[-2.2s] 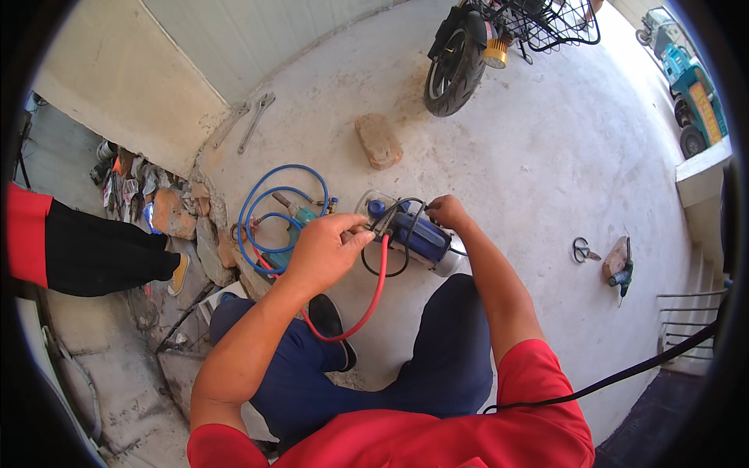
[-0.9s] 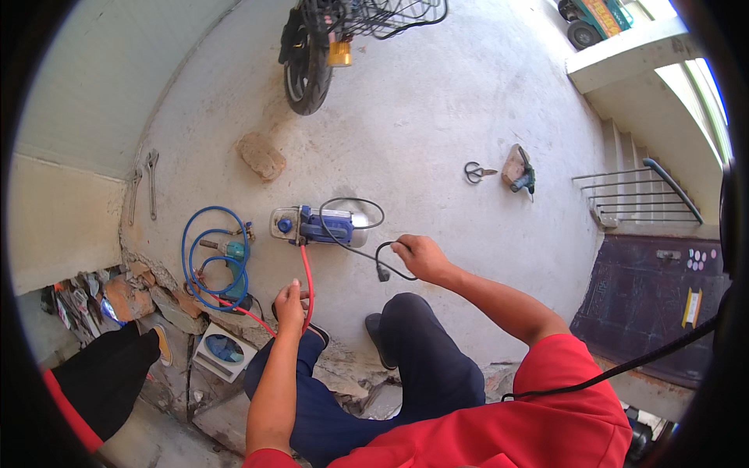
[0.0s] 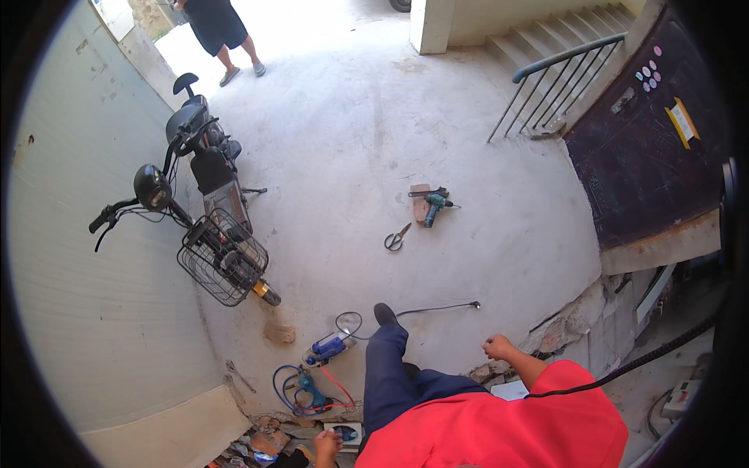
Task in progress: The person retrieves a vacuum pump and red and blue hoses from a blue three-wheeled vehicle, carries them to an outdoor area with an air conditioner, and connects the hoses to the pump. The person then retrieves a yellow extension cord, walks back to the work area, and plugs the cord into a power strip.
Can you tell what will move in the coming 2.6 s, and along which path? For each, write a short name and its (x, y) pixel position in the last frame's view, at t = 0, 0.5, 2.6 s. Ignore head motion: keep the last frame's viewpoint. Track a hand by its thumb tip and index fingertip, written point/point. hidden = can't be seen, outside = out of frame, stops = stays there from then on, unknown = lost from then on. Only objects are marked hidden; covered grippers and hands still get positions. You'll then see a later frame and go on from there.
left hand: (330, 430)/(334, 432) (307, 380)/(312, 383) (282, 282)/(279, 275)
right hand: (483, 344)/(485, 347) (475, 346)/(475, 349) (432, 133)/(433, 137)

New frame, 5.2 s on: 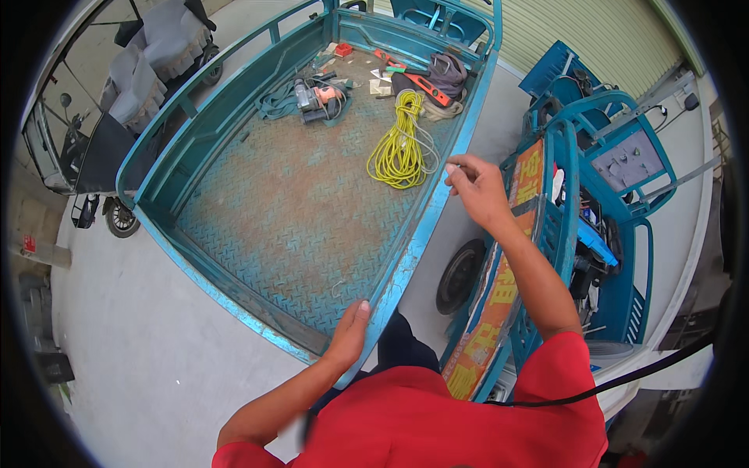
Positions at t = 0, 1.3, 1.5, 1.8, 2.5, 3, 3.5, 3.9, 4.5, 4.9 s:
yellow coiled extension cord: (401, 146) (423, 208) (416, 174) (392, 84) (220, 314) (303, 377) (282, 400) (333, 415) (324, 413) (343, 435)
left hand: (370, 301)/(366, 297) outside (360, 448)/(359, 445) (350, 359)/(347, 353) (207, 333)/(200, 292) (282, 412)/(271, 386) (308, 415)/(285, 393) (313, 403)/(310, 411) (295, 397)/(308, 404) (307, 413)/(327, 414)
right hand: (449, 159)/(447, 157) (432, 170)/(440, 175) (425, 140)/(429, 144) (415, 92)/(412, 91) (299, 288)/(262, 286) (272, 360)/(242, 343) (260, 411)/(233, 422) (307, 450)/(288, 463) (300, 439)/(316, 455) (336, 458)/(355, 461)

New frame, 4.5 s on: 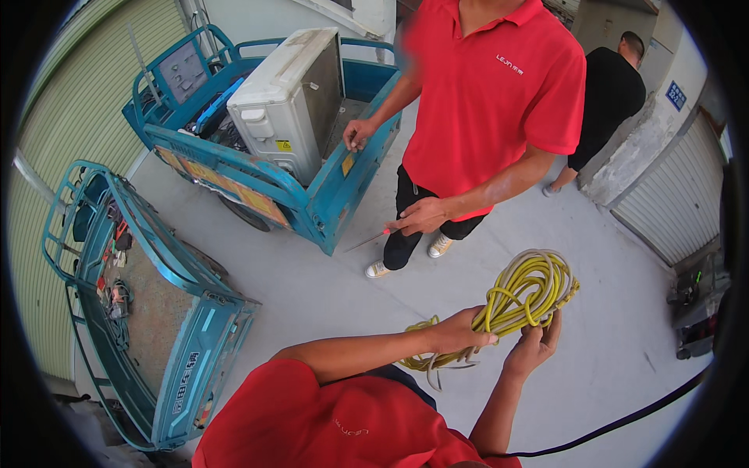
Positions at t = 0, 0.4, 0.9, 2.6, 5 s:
yellow coiled extension cord: (509, 304) (527, 281) (464, 278) (381, 308) (407, 334)
left hand: (499, 336)/(504, 321) (512, 320)/(510, 301) (481, 300)/(468, 292) (411, 329)/(391, 318) (405, 328)/(392, 315)
right hand: (542, 317)/(555, 298) (553, 280)/(552, 261) (506, 268)/(486, 252) (474, 263)/(460, 255) (421, 335)/(410, 325)

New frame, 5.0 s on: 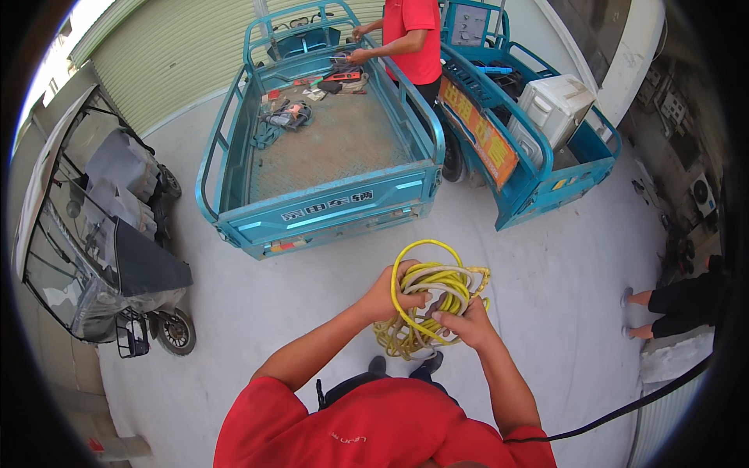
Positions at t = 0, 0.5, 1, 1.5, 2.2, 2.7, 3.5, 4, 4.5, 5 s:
yellow coiled extension cord: (427, 302) (429, 304) (359, 268) (392, 227) (444, 241) (518, 211) (530, 156) (525, 131) (553, 118) (579, 109)
white power strip: hidden hidden hidden (449, 278) (402, 306) (504, 248) hidden hidden hidden hidden
left hand: (432, 295)/(432, 279) (429, 305)/(430, 293) (375, 247)/(375, 243) (414, 189)/(415, 180) (436, 206)/(451, 220) (501, 176)/(508, 184) (514, 139)/(518, 143) (503, 112)/(509, 118) (553, 93)/(559, 99) (583, 78)/(588, 84)
right hand: (435, 313)/(434, 300) (476, 320)/(441, 334) (517, 374)/(502, 367) (500, 452)/(492, 450) outside (557, 378)/(547, 387) (601, 311)/(596, 316) (617, 262)/(611, 267) (598, 250)/(592, 257) (582, 250)/(576, 259)

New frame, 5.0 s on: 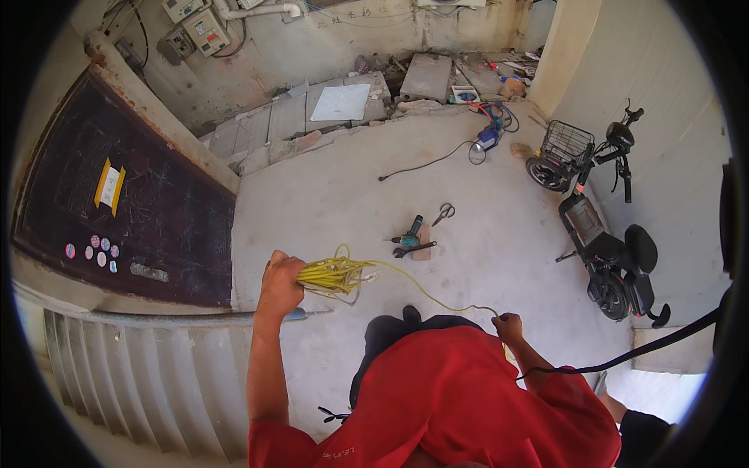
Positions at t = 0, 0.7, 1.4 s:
yellow coiled extension cord: (332, 275) (335, 206) (441, 164)
left hand: (296, 288)/(306, 280) (326, 173)/(332, 172) (396, 177)/(403, 178)
right hand: (497, 329)/(501, 332) (435, 328)/(434, 338) (403, 349)/(394, 355)

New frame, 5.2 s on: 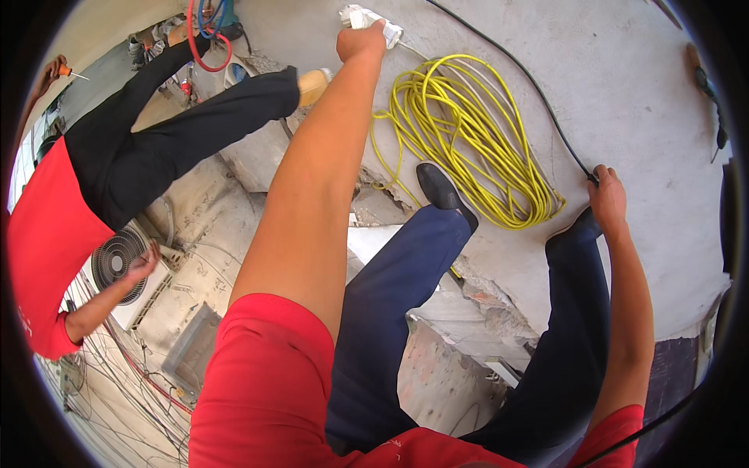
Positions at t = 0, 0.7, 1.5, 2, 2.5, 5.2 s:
black pump power cord with plug: (544, 105) (530, 46) (517, 47) (529, 49) (489, 61) outside
yellow coiled extension cord: (474, 140) (492, 153) (481, 132) (481, 132) (464, 126) (479, 123)
white power strip: (377, 26) (446, 109) (481, 138) (496, 143) (480, 168) (531, 53)
left hand: (384, 27)/(366, 39) (429, 108)/(462, 107) (466, 119)/(484, 126) (490, 138)/(501, 141) (493, 145)/(509, 147) (500, 175)/(485, 138)
right hand: (590, 186)/(599, 175) (535, 133)/(531, 129) (537, 128)/(545, 109) (545, 137)/(553, 125) (528, 157)/(531, 145) (573, 188)/(574, 188)

